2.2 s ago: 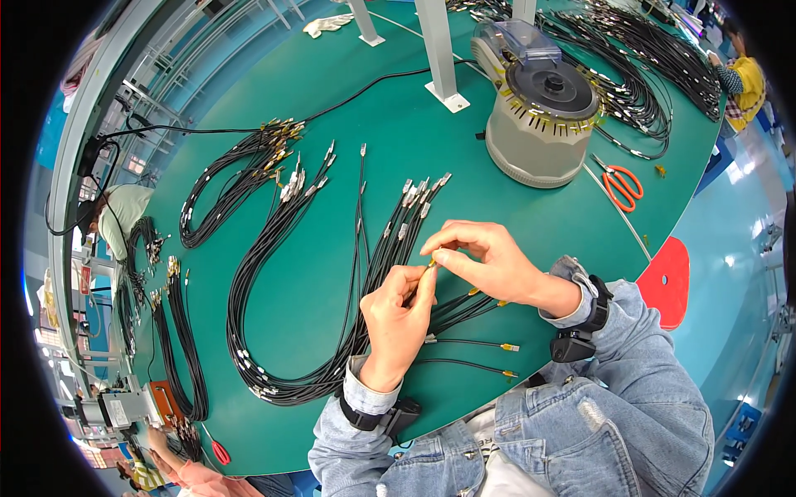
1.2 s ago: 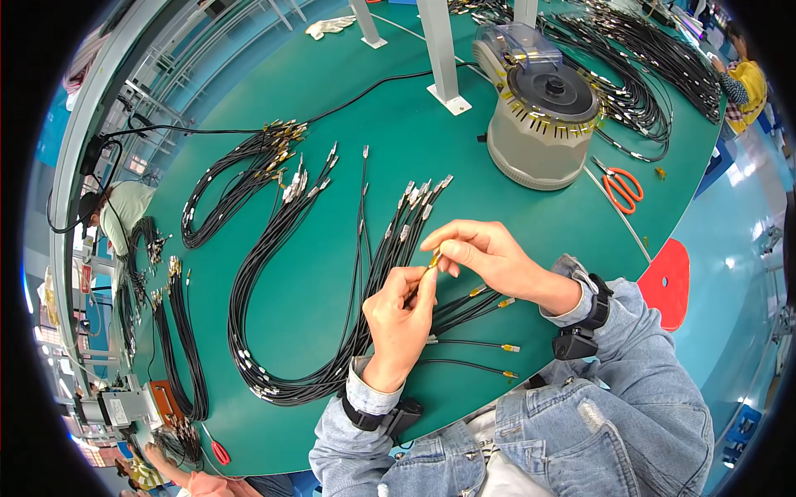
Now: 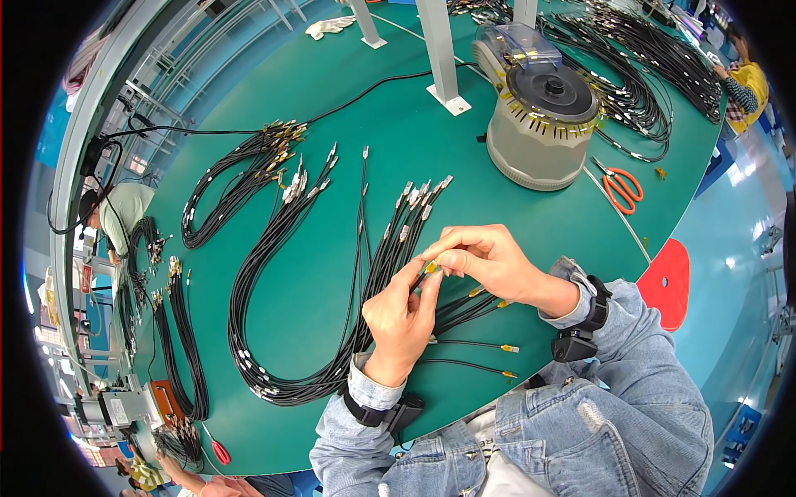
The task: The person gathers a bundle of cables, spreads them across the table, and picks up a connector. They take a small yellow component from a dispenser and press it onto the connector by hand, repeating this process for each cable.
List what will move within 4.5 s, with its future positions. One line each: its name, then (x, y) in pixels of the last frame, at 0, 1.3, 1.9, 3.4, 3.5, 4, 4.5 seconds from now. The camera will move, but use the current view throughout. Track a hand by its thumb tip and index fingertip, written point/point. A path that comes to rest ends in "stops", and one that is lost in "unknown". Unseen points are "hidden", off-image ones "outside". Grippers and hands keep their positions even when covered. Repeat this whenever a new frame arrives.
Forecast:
black cable with metal connector: (427, 272) (472, 300) (472, 300) (472, 300) (472, 300) hidden hidden
black cable with metal connector: hidden hidden hidden (406, 194) (430, 194) (442, 241) (445, 242)
small yellow tape piece: hidden hidden hidden (502, 173) (483, 185) (457, 244) (450, 248)
left hand: (433, 274)/(419, 261) (427, 332)/(428, 304) (393, 286)/(390, 271) (398, 212)/(407, 204) (416, 205)/(427, 199) (440, 252)/(441, 235) (445, 256)/(442, 236)
right hand: (442, 260)/(427, 260) (454, 238)/(456, 234) (518, 196)/(512, 195) (515, 172)/(503, 144) (495, 191)/(484, 162) (460, 249)/(461, 213) (456, 252)/(461, 215)

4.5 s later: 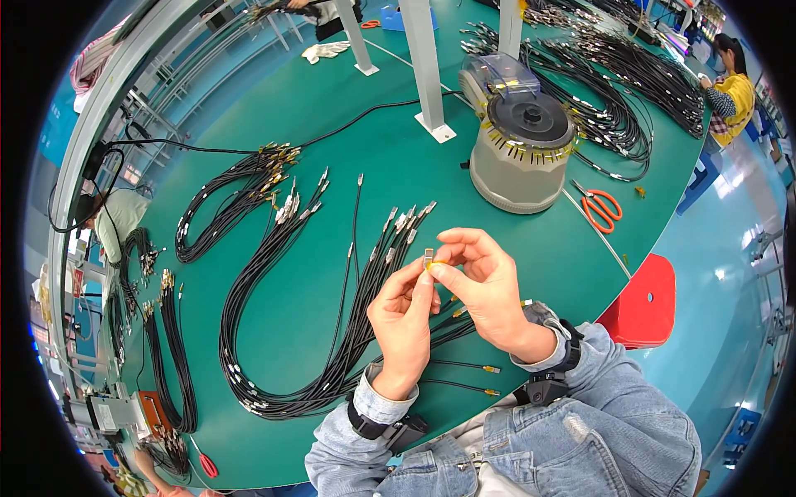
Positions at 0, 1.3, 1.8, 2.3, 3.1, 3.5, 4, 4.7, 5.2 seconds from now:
right hand: (438, 271)/(443, 237) (437, 271)/(442, 244) (437, 271)/(443, 245) (436, 273)/(439, 249) (439, 269)/(438, 249) (440, 267)/(437, 250) (435, 269)/(430, 261) (438, 270)/(435, 275) (437, 269)/(435, 276)

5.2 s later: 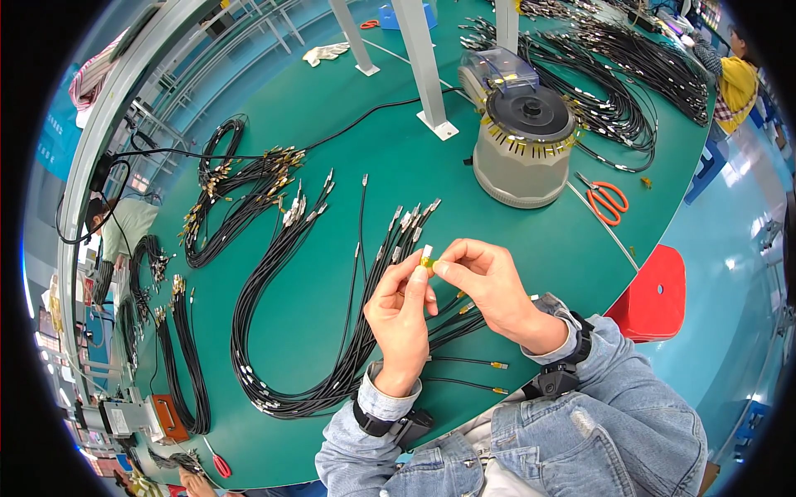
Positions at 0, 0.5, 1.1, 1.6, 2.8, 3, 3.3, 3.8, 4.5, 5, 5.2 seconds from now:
black cable with metal connector: (425, 261) (424, 262) (429, 263) (429, 263) (478, 290) (489, 286) (484, 280) stops
small yellow tape piece: (428, 263) (426, 262) (430, 263) (430, 263) (481, 286) (492, 282) (487, 276) stops
left hand: (422, 272)/(419, 252) (423, 273)/(424, 267) (426, 275)/(431, 274) (425, 275)/(435, 279) (468, 298)/(464, 291) (476, 307)/(474, 295) (430, 292)/(423, 281) (401, 289)/(393, 281) (397, 291)/(390, 285) (409, 264)/(406, 256) (408, 258)/(405, 251)
right hand: (441, 267)/(440, 273) (441, 266)/(439, 270) (440, 268)/(437, 273) (439, 268)/(439, 272) (502, 209)/(490, 209) (574, 94)/(569, 96) (558, 92)/(563, 100) (569, 76)/(569, 82) (475, 212)/(469, 218) (466, 219)/(462, 227) (468, 222)/(462, 227)

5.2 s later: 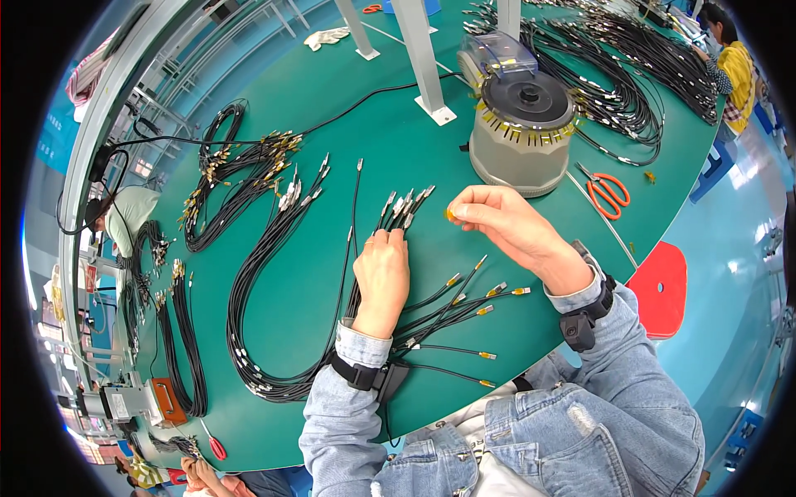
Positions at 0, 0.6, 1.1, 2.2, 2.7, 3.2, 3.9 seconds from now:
black cable with metal connector: hidden (410, 231) (409, 246) (413, 250) (408, 254) stops
small yellow tape piece: (450, 214) (444, 218) (419, 252) (417, 252) (413, 257) (405, 261) (407, 254)
left hand: (401, 244)/(398, 237) (405, 238)/(399, 239) (408, 259)/(412, 243) (412, 264)/(415, 251) (397, 254)/(413, 266) (388, 254)/(405, 269) (402, 262)/(408, 261)
right hand: (458, 210)/(453, 215) (450, 214)/(446, 220) (422, 255)/(423, 255) (419, 256)/(423, 254) (415, 263)/(420, 261) (413, 267)/(413, 261) (419, 261)/(418, 261)

